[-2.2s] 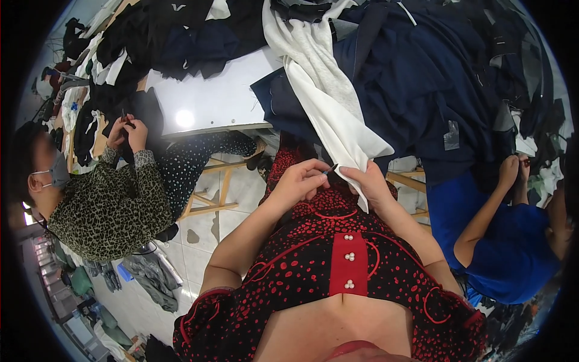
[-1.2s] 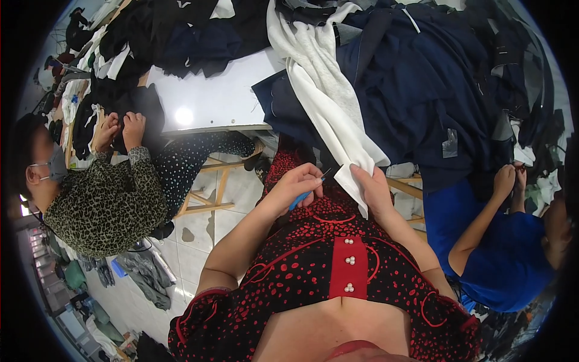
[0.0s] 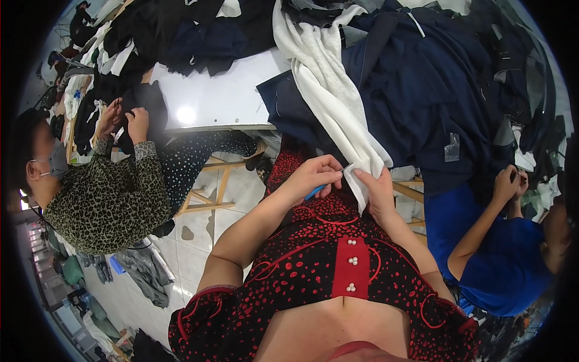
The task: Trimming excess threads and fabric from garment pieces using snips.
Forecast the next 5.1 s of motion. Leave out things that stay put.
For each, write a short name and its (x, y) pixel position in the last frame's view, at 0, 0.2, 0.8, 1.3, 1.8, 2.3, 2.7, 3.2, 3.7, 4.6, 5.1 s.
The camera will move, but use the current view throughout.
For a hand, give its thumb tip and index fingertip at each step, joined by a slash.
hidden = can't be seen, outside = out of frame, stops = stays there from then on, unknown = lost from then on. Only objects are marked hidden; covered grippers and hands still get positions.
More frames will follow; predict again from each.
blue thread snips: (323, 186) (324, 185) (324, 186) (333, 178) (334, 180) (338, 177) (337, 181) (329, 191) (333, 187) (335, 177) (337, 189)
left hand: (340, 174)/(342, 174) (342, 174)/(343, 173) (340, 177)/(341, 175) (342, 178)/(341, 178) (340, 180)/(341, 181) (345, 177)/(347, 176) (344, 184)/(346, 178) (342, 180)/(346, 179) (347, 175)/(347, 176) (338, 184)/(339, 170) (352, 185)/(355, 175)
right hand: (361, 165)/(359, 155) (374, 159)/(367, 152) (357, 171)/(355, 161) (355, 173)/(354, 161) (359, 172)/(355, 163) (360, 173)/(352, 166) (358, 177)/(354, 165) (366, 172)/(357, 165) (366, 170)/(354, 165) (360, 170)/(351, 167) (369, 171)/(361, 163)

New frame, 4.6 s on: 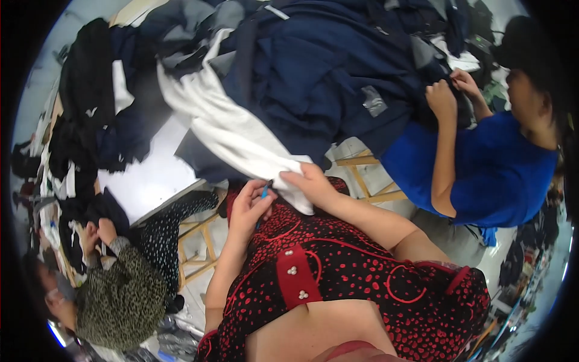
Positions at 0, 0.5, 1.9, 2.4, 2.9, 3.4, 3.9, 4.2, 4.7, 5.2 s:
blue thread snips: (265, 193) (262, 205) (267, 198) (264, 198) (262, 208) (264, 210) (266, 198) (264, 194) (264, 195) (163, 156)
left hand: (270, 198)/(268, 184) (280, 192)/(282, 182) (282, 194)/(282, 187) (279, 192)/(281, 186) (283, 189)/(284, 182) (282, 191)/(285, 186) (282, 191)/(285, 185) (281, 189)/(284, 184) (280, 188)/(283, 183) (169, 155)/(162, 154)
right hand: (283, 175)/(277, 176) (292, 172)/(283, 168) (293, 173)/(285, 168) (291, 175)/(284, 171) (295, 171)/(288, 165) (295, 176)/(287, 171) (293, 181)/(285, 177) (291, 186)/(287, 186) (293, 191)/(291, 191) (300, 155)/(293, 151)

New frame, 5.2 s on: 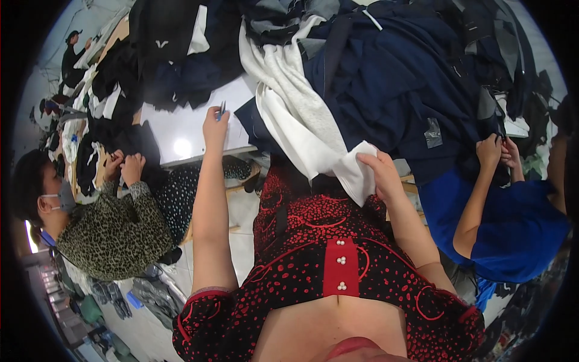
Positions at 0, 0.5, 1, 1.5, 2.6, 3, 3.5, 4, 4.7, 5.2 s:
long white fabric piece: (293, 110) (296, 99) stops
blue thread snips: (221, 111) (208, 113) stops
small white fabric scrap: (356, 172) (336, 155) (357, 313) (408, 338) (406, 324) (416, 321) (417, 322) (411, 326) (393, 314) (335, 192)
left hand: (226, 113)/(219, 109) (317, 165)/(327, 143) outside outside (309, 347)/(338, 350) (343, 326)/(375, 317) (315, 334)/(330, 332) (307, 318)/(321, 321) (278, 318)/(334, 293) (258, 223)/(286, 178)
right hand: (359, 156)/(352, 151) (360, 137)/(343, 136) (465, 293)/(428, 311) (421, 320)/(423, 348) (399, 310)/(403, 315) (401, 310)/(405, 311) (400, 316)/(405, 310) (393, 322)/(399, 312) (400, 317)/(412, 301) (461, 358)/outside

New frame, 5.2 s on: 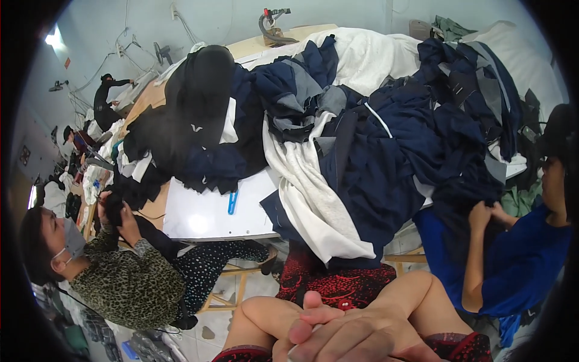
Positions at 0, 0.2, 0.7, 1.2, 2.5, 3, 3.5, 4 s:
small white fabric scrap: (344, 274) (330, 251) (305, 211) (335, 229) (319, 286) (327, 235) (335, 239) (328, 340)
left hand: (288, 298)/(309, 267) (277, 277)/(292, 247) (311, 225)/(305, 198) (332, 240)/(337, 226) (304, 290)/(306, 279) (321, 241)/(317, 227) (325, 250)/(328, 243) (293, 354)/(300, 352)
right hand: outside outside (302, 259)/(314, 207) (351, 225)/(357, 223) (347, 278)/(318, 263) (335, 232)/(336, 225) (358, 226)/(350, 225) (366, 243)/(359, 237)

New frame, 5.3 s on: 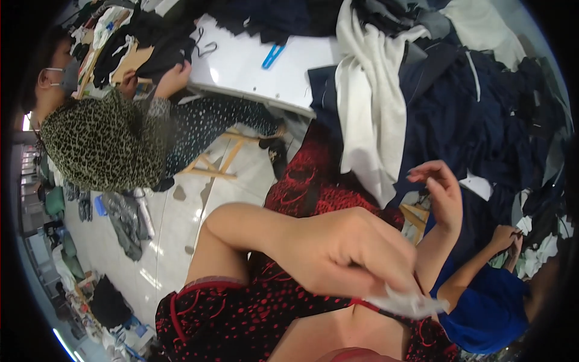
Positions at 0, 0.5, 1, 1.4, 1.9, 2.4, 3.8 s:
small white fabric scrap: (407, 304) (432, 342) (401, 171) (400, 184) (397, 199) outside outside
left hand: (382, 297)/(402, 302) (372, 354)/(394, 339) (391, 186)/(405, 160) (377, 197)/(385, 190) (394, 209)/(411, 189) outside outside
right hand: (427, 181)/(419, 170) (421, 190)/(414, 177) (417, 176)/(409, 171) (425, 186)/(420, 177) (395, 194)/(379, 175) (382, 163)/(366, 165) (382, 150)/(369, 153)

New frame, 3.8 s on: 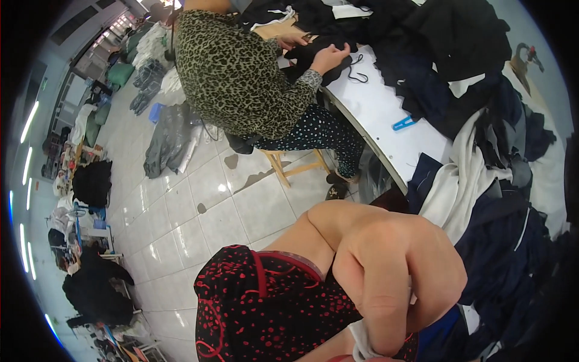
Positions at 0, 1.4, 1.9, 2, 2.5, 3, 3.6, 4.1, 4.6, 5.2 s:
small white fabric scrap: (362, 342) (395, 328) (326, 329) (330, 353) (448, 361) (466, 303) (462, 236) (432, 274) hidden hidden
left hand: (377, 336)/(373, 349) outside outside/(360, 354) (347, 358)/(363, 341) outside/(448, 356) (455, 313)/(462, 310) (460, 244)/(470, 235) (425, 278)/(437, 279) (425, 274)/(442, 280) (414, 239)/(413, 242)

